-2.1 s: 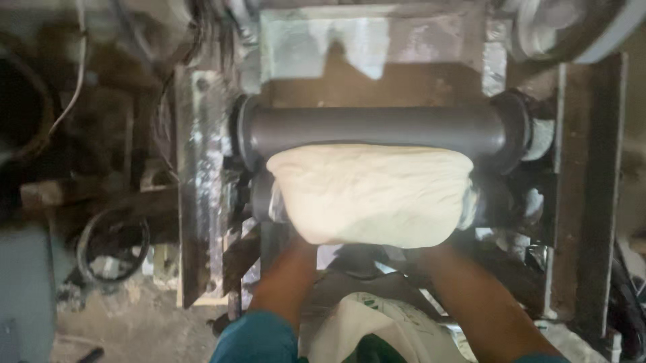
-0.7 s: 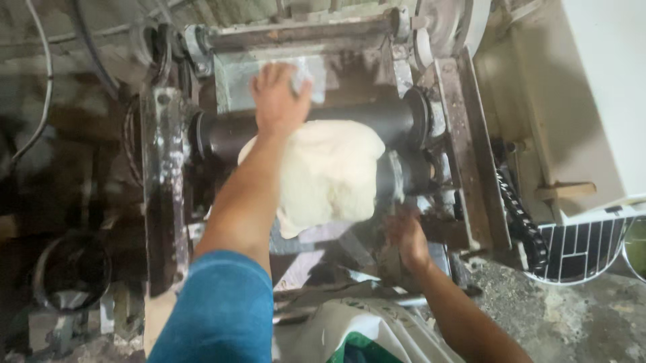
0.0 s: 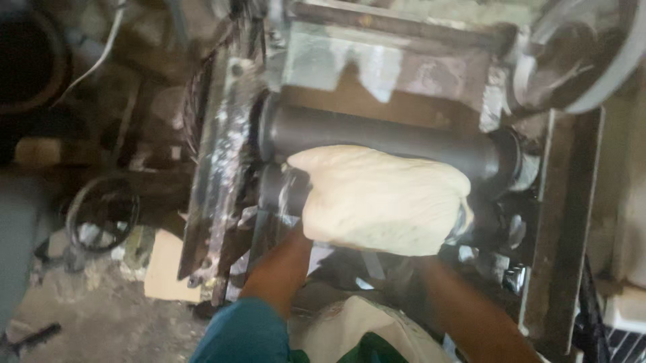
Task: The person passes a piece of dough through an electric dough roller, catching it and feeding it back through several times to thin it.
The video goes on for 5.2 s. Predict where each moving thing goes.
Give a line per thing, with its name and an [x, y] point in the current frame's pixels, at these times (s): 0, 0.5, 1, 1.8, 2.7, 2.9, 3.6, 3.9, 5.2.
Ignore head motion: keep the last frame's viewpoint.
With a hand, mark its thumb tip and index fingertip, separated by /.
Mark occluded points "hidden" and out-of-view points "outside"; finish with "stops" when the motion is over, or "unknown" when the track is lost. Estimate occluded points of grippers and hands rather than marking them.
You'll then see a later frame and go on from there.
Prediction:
pale dough piece: [380, 199] [375, 195] [377, 211] [377, 211] [392, 204] [383, 199] [388, 236] [389, 210] [377, 200]
dark metal roller adjustment handle: [205, 311] [205, 324] [204, 338] [227, 311] [218, 316] stops
left hand: [326, 212]/[339, 217] [339, 231]/[352, 221] [214, 301]/[215, 296] [231, 302]/[223, 300] [358, 244]/[355, 226] [354, 253]/[336, 218] [351, 245]/[356, 222] [334, 265]/[311, 227] [352, 246]/[351, 220]
right hand: [410, 209]/[395, 203] [412, 233]/[400, 228] [262, 332]/[265, 291] [239, 305]/[242, 295] [375, 240]/[375, 224] [395, 247]/[392, 229] [438, 236]/[409, 216] [412, 258]/[389, 258] [380, 243]/[378, 225]

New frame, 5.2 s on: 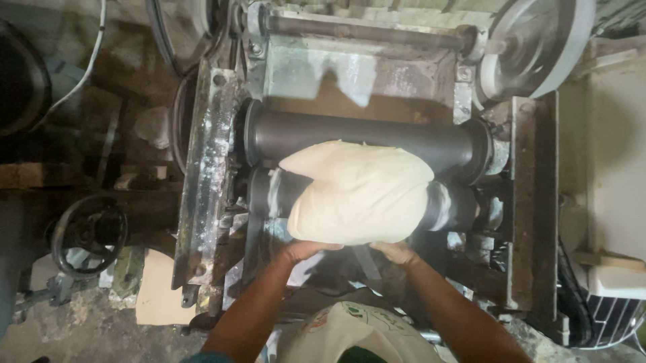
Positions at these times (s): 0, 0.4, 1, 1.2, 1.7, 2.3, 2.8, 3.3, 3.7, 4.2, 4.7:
pale dough piece: [358, 194] [365, 193] [363, 196] [366, 195] [363, 199] [367, 198] [377, 204] [360, 201] [361, 203] [374, 198] [377, 191]
left hand: [341, 244]/[339, 219] [330, 240]/[334, 219] [339, 229]/[341, 212] [343, 248]/[330, 221] [340, 225]/[340, 208] [390, 233]/[387, 195] [343, 101]/[340, 88] [335, 239]/[342, 242] [342, 222]/[346, 215] [364, 263]/[355, 227] [382, 108]/[366, 85]
right hand: [370, 240]/[366, 223] [414, 231]/[383, 210] [366, 243]/[363, 225] [378, 247]/[376, 225] [400, 219]/[373, 204] [417, 279]/[394, 256] [418, 262]/[407, 245] [379, 232]/[372, 226] [374, 228]/[367, 215] [411, 241]/[395, 240] [428, 257]/[407, 239]

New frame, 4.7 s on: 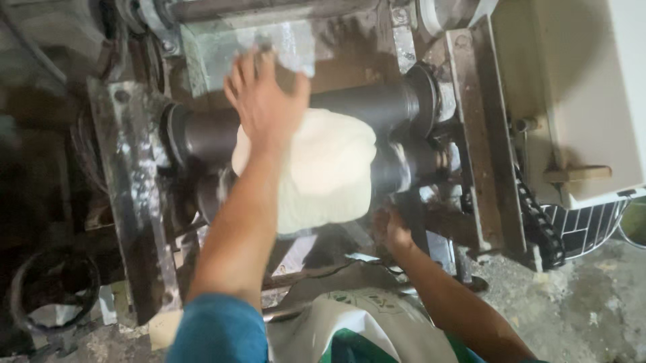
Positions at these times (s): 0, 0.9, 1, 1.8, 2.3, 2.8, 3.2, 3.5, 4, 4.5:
pale dough piece: [318, 168] [324, 184] [323, 181] [303, 172] [320, 181] [309, 188] [307, 180] [305, 185] [286, 204] [286, 204]
left hand: [300, 78]/[276, 57] [295, 198]/[299, 193] [293, 197]/[297, 188] [344, 206]/[340, 174] [286, 74]/[272, 51] [299, 211]/[305, 213] [291, 189]/[299, 181] [275, 202]/[294, 187] [167, 354]/[175, 337] [228, 316]/[239, 309]
right hand: [404, 214]/[381, 201] [348, 191]/[338, 186] [342, 187]/[334, 180] [370, 206]/[363, 206] [378, 208]/[373, 207] [346, 208]/[342, 207] [337, 191]/[330, 181] [368, 195]/[337, 186] [270, 317]/[269, 278] outside/[177, 309]

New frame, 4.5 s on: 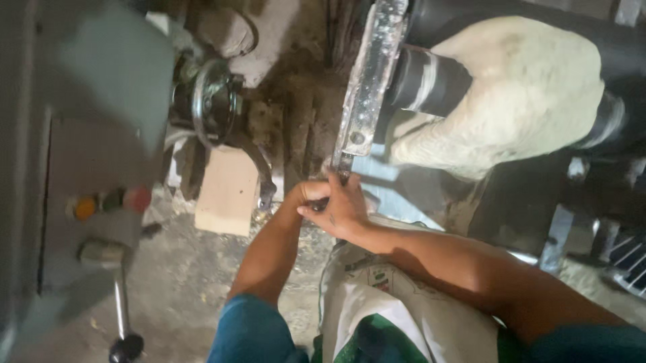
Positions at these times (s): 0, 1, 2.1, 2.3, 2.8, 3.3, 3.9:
pale dough piece: [515, 93] [515, 93] [484, 94] [471, 101] [488, 111] [477, 109] [523, 93]
dark metal roller adjustment handle: [321, 202] [322, 205] [337, 193] stops
left hand: [349, 202]/[353, 202] [322, 198]/[325, 199] [392, 150]/[389, 167] [413, 115]/[415, 130] [390, 100]/[391, 105] [413, 135]/[411, 138] [457, 99]/[445, 97]
right hand: [301, 213]/[328, 167] [326, 221]/[329, 166] [478, 160]/[462, 167] [484, 131]/[467, 135] [477, 135]/[460, 137] [476, 143]/[459, 143] [540, 124]/[530, 134]

